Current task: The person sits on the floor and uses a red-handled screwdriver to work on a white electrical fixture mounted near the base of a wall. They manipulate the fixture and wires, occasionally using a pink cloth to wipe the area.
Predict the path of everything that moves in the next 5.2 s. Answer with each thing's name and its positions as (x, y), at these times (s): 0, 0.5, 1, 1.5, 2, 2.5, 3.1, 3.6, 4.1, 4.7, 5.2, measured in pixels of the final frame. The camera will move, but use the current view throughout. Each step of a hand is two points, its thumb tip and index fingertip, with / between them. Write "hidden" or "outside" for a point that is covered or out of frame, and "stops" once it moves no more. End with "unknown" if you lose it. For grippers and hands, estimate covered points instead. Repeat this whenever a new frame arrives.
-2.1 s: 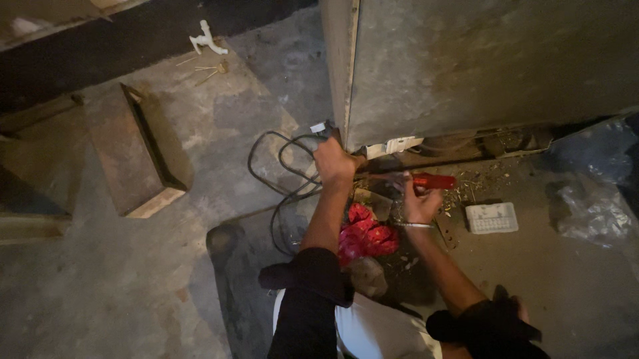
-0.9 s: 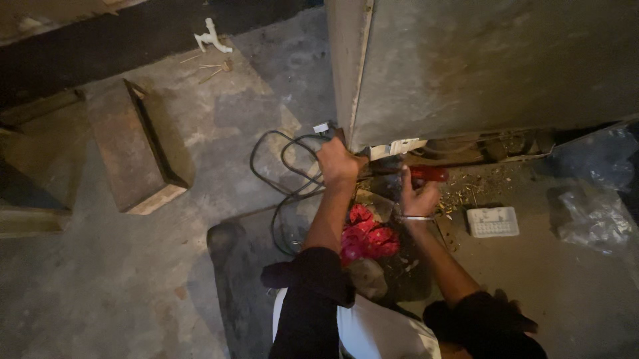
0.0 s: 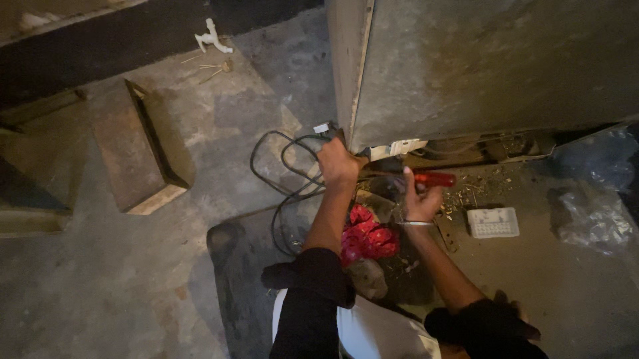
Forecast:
right hand: (409, 173)/(415, 178) (407, 169)/(414, 174) (410, 166)/(416, 169) (409, 173)/(415, 177) (409, 167)/(417, 179) (404, 164)/(415, 169) (406, 165)/(414, 169) (407, 175)/(416, 178) (404, 172)/(413, 173) (406, 175)/(416, 174) (395, 176)/(404, 175)

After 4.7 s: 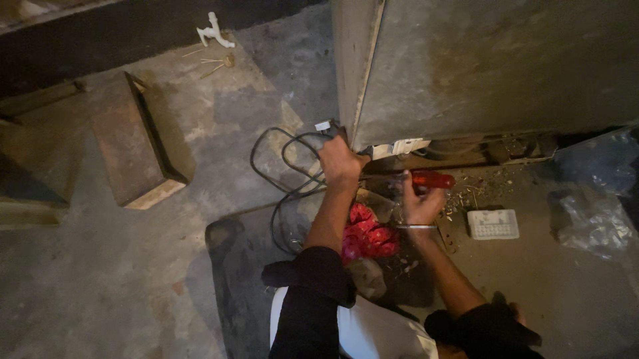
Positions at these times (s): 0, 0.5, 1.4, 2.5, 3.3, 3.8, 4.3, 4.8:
right hand: (408, 175)/(418, 175) (397, 176)/(406, 175) (407, 180)/(415, 177) (398, 181)/(404, 179) (403, 183)/(410, 182) (397, 178)/(406, 178) (403, 192)/(424, 182) (409, 184)/(428, 174)

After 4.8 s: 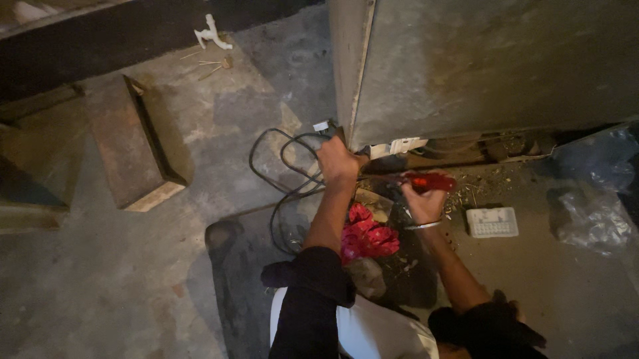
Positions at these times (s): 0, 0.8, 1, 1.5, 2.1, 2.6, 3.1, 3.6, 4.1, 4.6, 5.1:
right hand: (408, 183)/(427, 173) (400, 178)/(401, 176) (402, 179)/(412, 169) (395, 185)/(400, 175) (399, 185)/(405, 177) (397, 186)/(402, 176) (402, 185)/(409, 177) (400, 185)/(405, 182) (405, 186)/(412, 180) (403, 185)/(407, 176) (404, 182)/(407, 183)

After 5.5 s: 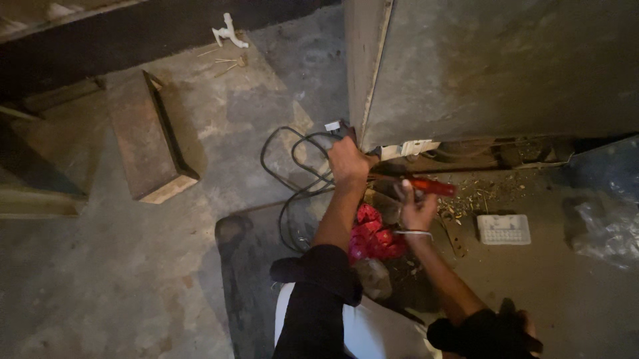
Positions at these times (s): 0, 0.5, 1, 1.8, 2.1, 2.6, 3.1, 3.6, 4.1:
red-handled screwdriver: (414, 182) (416, 179) (421, 170) (424, 177) (417, 173) (423, 177) (422, 181) (420, 170) (422, 172)
right hand: (409, 184)/(415, 182) (408, 177)/(415, 177) (417, 171)/(425, 172) (419, 173)/(430, 176) (410, 168)/(421, 171) (419, 171)/(428, 181) (415, 177)/(426, 179) (414, 163)/(429, 175) (416, 164)/(430, 173)

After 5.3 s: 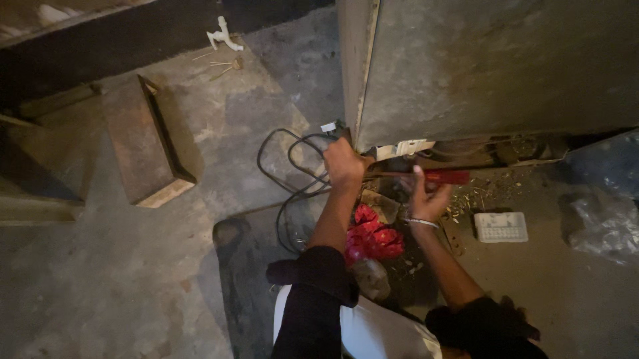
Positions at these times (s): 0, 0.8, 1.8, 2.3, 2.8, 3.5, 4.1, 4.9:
right hand: (420, 175)/(433, 171) (415, 167)/(426, 167) (413, 164)/(424, 174) (411, 166)/(428, 167) (406, 174)/(424, 175) (411, 179)/(424, 179) (409, 183)/(425, 178) (409, 183)/(428, 178)

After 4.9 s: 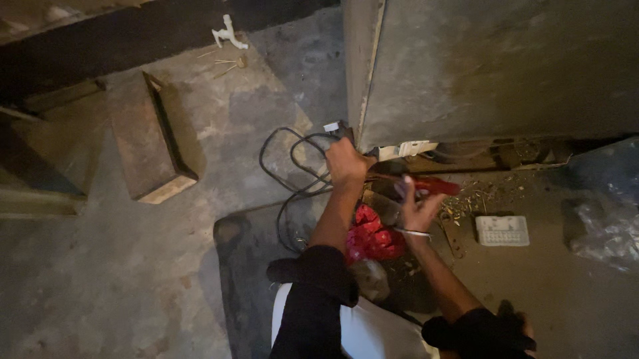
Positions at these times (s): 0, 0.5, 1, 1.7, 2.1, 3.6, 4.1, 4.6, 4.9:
red-handled screwdriver: (416, 182) (420, 182) (418, 220) (389, 240) (386, 237) (383, 224) stops
left hand: (375, 159)/(352, 151) (373, 155)/(351, 149) (372, 159)/(348, 140) (370, 162)/(351, 141) (370, 159)/(351, 136) (362, 157)/(338, 150) (362, 158)/(340, 159) (376, 161)/(346, 132) (381, 139)/(334, 102)
right hand: (410, 183)/(429, 178) (416, 181)/(436, 177) (414, 221)/(430, 214) (400, 248)/(415, 242) (398, 251)/(410, 242) (448, 242)/(458, 233) (449, 240)/(458, 231) (453, 238)/(458, 238) (451, 235)/(456, 234)

